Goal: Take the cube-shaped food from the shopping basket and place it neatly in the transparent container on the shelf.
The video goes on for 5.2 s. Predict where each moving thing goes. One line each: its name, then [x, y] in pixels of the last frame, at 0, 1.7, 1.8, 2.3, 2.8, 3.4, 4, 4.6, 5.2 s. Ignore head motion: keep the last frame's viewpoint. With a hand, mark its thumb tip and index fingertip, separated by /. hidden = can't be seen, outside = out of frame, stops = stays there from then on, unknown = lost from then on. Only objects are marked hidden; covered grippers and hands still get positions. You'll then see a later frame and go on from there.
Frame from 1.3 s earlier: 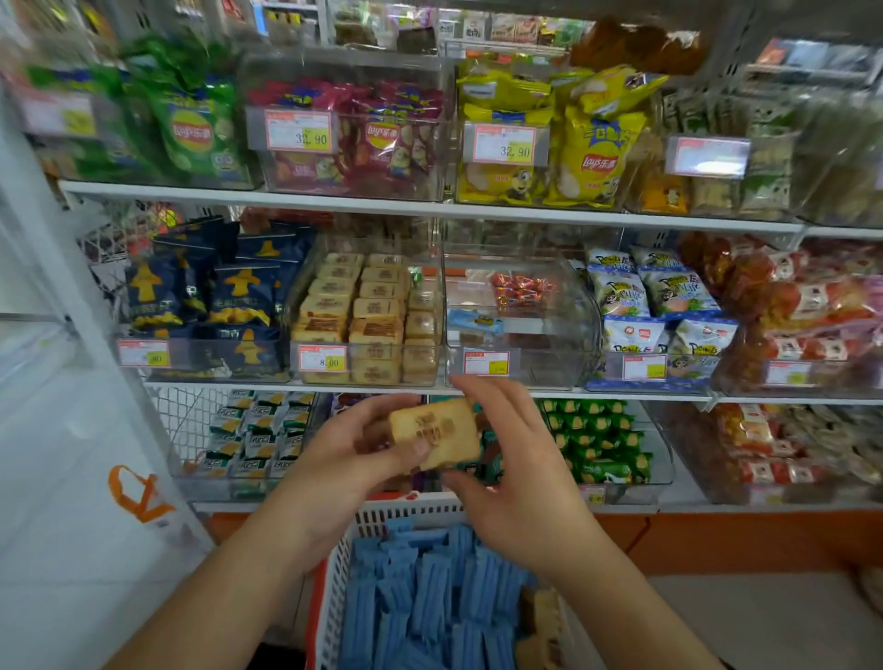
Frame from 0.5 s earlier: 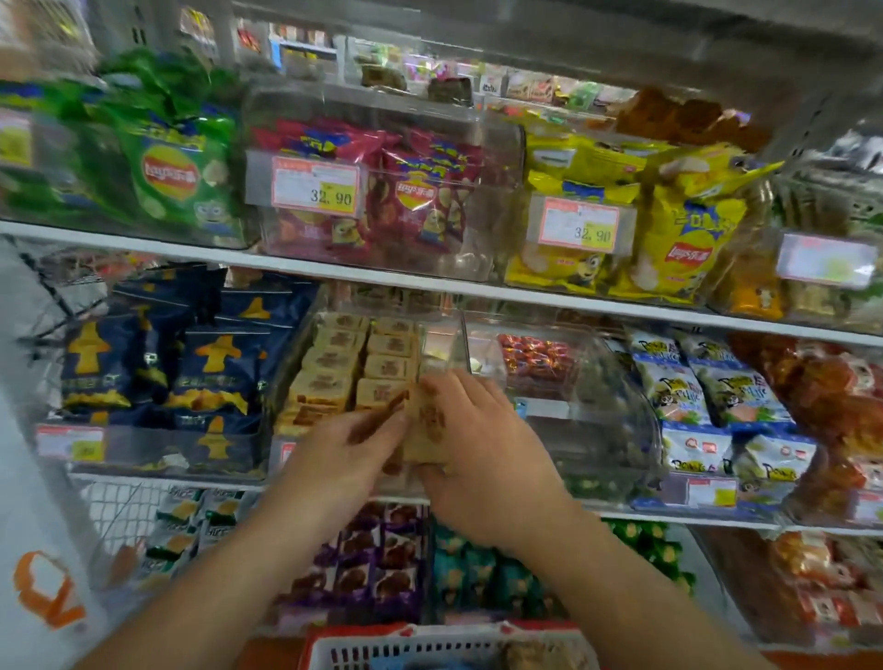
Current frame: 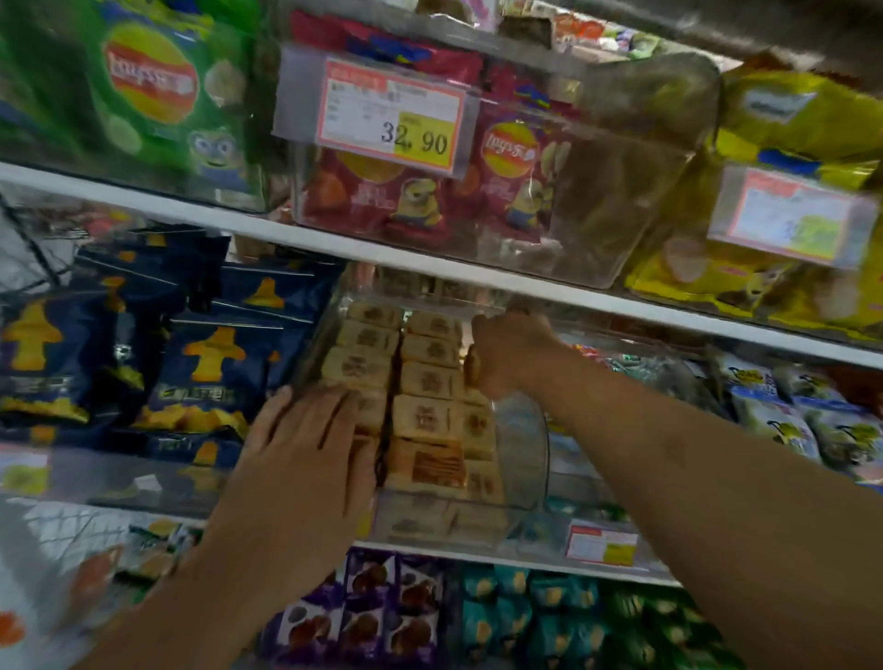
tan cube-shaped snack pack: hidden hidden hidden hidden outside outside outside [478, 395] [475, 405]
left hand: [360, 451]/[341, 431] outside outside outside outside outside outside [379, 547]/[357, 434] [370, 566]/[363, 445]
right hand: [484, 375]/[483, 333] outside outside outside outside outside outside [485, 418]/[495, 389] [488, 428]/[488, 404]

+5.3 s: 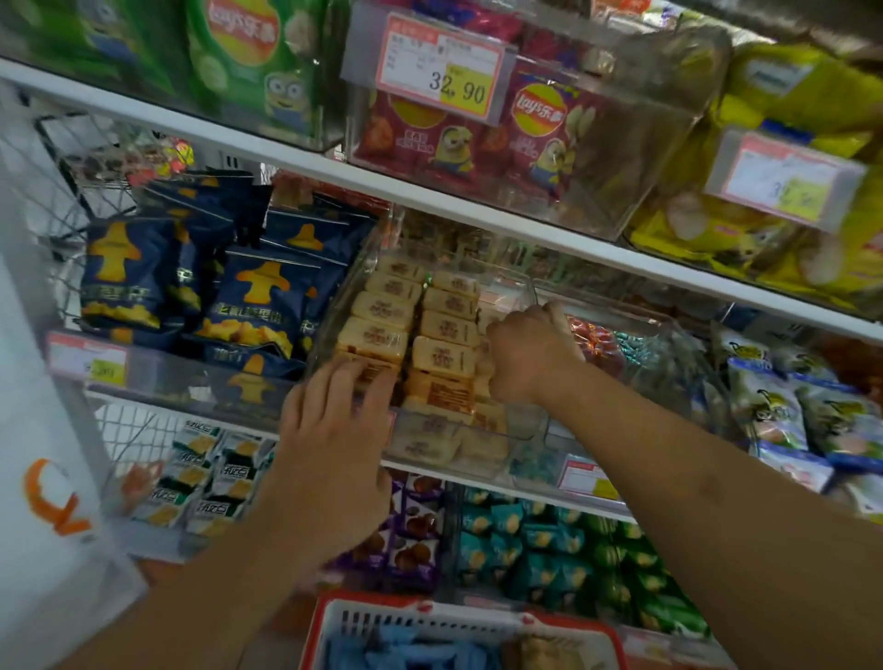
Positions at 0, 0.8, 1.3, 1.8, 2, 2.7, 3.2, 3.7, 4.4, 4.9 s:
tan cube-shaped snack pack: hidden hidden hidden outside outside outside [507, 373] [486, 402] [497, 405] [497, 405]
left hand: [384, 464]/[389, 371] outside outside outside outside [522, 602]/[536, 634] [386, 469]/[380, 374] [378, 480]/[379, 380] outside outside
right hand: [499, 379]/[500, 356] outside outside outside outside outside/[527, 588] [509, 398]/[525, 360] [501, 424]/[491, 378] outside outside

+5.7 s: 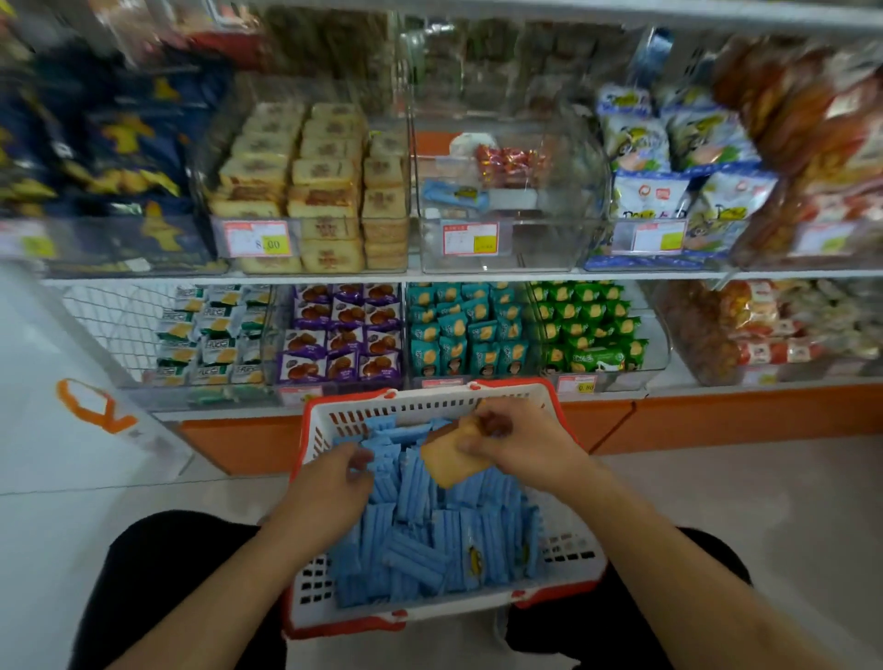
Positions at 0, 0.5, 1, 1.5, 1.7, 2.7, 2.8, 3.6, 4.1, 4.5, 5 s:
tan cube-shaped snack pack: [454, 453] [370, 352] [341, 329] [340, 325] [345, 299] [375, 134] [375, 133] [385, 131] stops
tan cube-shaped snack pack: hidden hidden hidden hidden hidden hidden hidden hidden [491, 411] [489, 412] [455, 380]
left hand: [372, 467]/[374, 456] [341, 351]/[366, 342] [313, 344]/[325, 292] [338, 312]/[341, 301] [347, 254]/[347, 265] [318, 309]/[323, 213] [318, 310]/[325, 216] [356, 408]/[360, 360] [333, 519]/[305, 455] [329, 517]/[299, 447] [382, 398]/[380, 411]
right hand: [456, 438]/[467, 431] [374, 392]/[373, 327] [369, 393]/[352, 267] [373, 377]/[331, 250] [363, 339]/[288, 226] [395, 142]/[392, 123] [394, 140]/[391, 120] [487, 362]/[476, 350] [475, 413]/[493, 424] [477, 417]/[491, 414] [470, 428]/[485, 370]

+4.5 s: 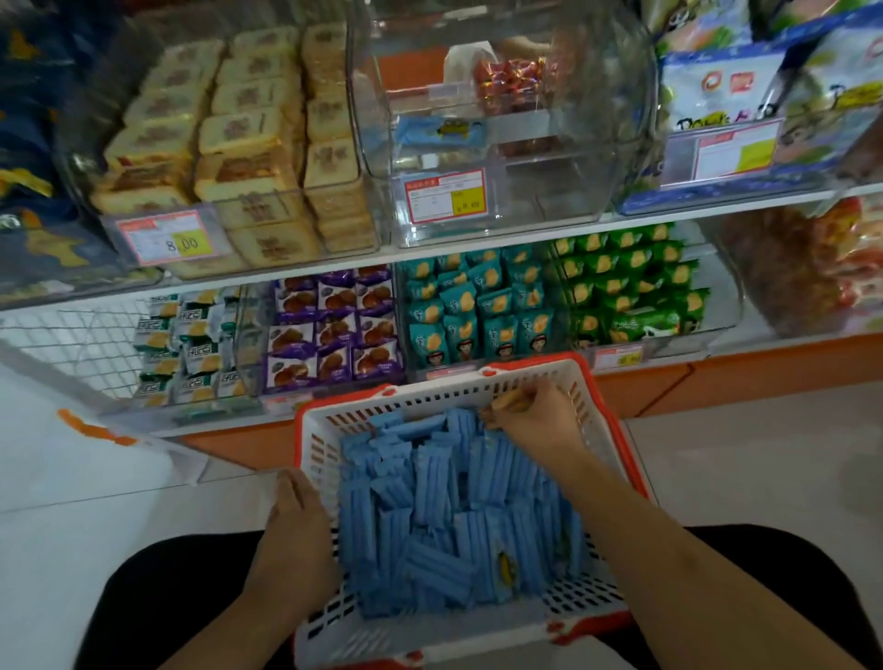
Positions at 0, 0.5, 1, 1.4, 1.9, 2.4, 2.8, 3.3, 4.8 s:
tan cube-shaped snack pack: [509, 402] [432, 421] [310, 450] [280, 436] [221, 218] [300, 67] [324, 98] [327, 86] [327, 86]
tan cube-shaped snack pack: hidden hidden hidden hidden [555, 410] [555, 410] [555, 410] [555, 410] [449, 444]
left hand: [330, 547]/[288, 470] [350, 434]/[354, 444] [212, 475]/[276, 350] [214, 468]/[231, 375] [64, 167]/[101, 161] [217, 264]/[153, 158] [235, 268]/[153, 165] [298, 424]/[269, 351] [322, 452]/[296, 427]
right hand: [494, 410]/[512, 404] [459, 492]/[471, 409] [338, 613]/[308, 359] [160, 616]/[245, 358] [218, 306]/[128, 120] [298, 96]/[313, 60] [322, 121]/[326, 70] [451, 337]/[438, 318] [474, 460]/[450, 455]

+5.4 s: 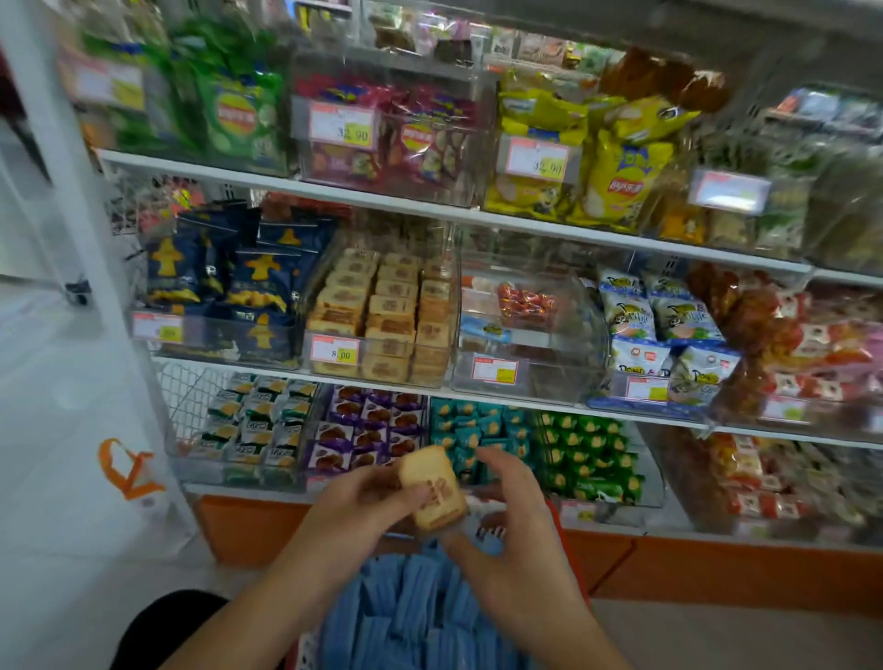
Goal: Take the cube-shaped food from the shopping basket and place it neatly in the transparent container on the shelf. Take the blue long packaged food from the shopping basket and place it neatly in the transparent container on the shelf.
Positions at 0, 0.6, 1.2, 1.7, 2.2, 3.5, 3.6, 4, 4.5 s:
tan cube-shaped snack pack: [432, 488] [435, 306] [432, 320] stops
long blue snack packet: hidden hidden hidden hidden hidden [517, 508] [528, 488] [521, 474] [478, 490]
left hand: [431, 487]/[422, 480] [372, 358]/[378, 313] [363, 376]/[370, 306] [371, 467]/[383, 415] [365, 546]/[328, 526] [417, 499]/[407, 497] [469, 479]/[480, 506] [507, 494]/[534, 486] [494, 448]/[506, 447]
right hand: [435, 529]/[465, 447] [426, 332]/[435, 282] [430, 337]/[436, 313] [501, 472]/[477, 437] [491, 586]/[492, 552] [545, 529]/[550, 495] [550, 521]/[562, 489] [493, 535]/[545, 517] [519, 516]/[491, 444]

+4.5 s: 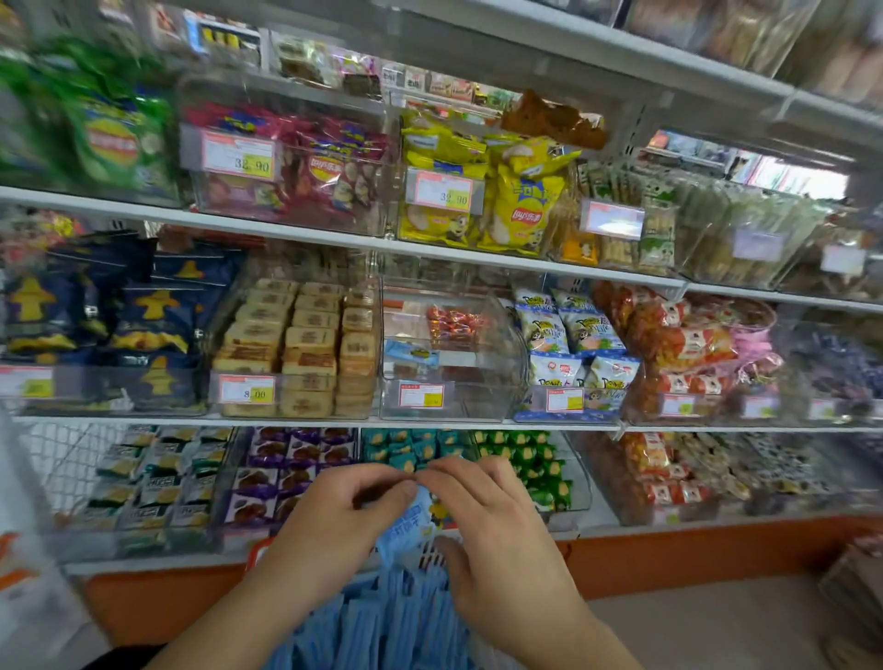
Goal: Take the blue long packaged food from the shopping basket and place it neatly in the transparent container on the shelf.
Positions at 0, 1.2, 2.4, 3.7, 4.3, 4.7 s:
long blue snack packet: [406, 525] [444, 350] [455, 341] stops
long blue snack packet: hidden hidden hidden [441, 618] [432, 591] [422, 514]
left hand: [417, 481]/[429, 477] [420, 404]/[441, 374] [420, 401]/[437, 378] outside/[282, 584] [276, 668]/[297, 603] [422, 529]/[426, 518]
right hand: [447, 547]/[414, 477] [451, 351]/[440, 341] [425, 362]/[419, 331] [423, 643]/[441, 632] [425, 608]/[436, 607] [417, 544]/[444, 525]

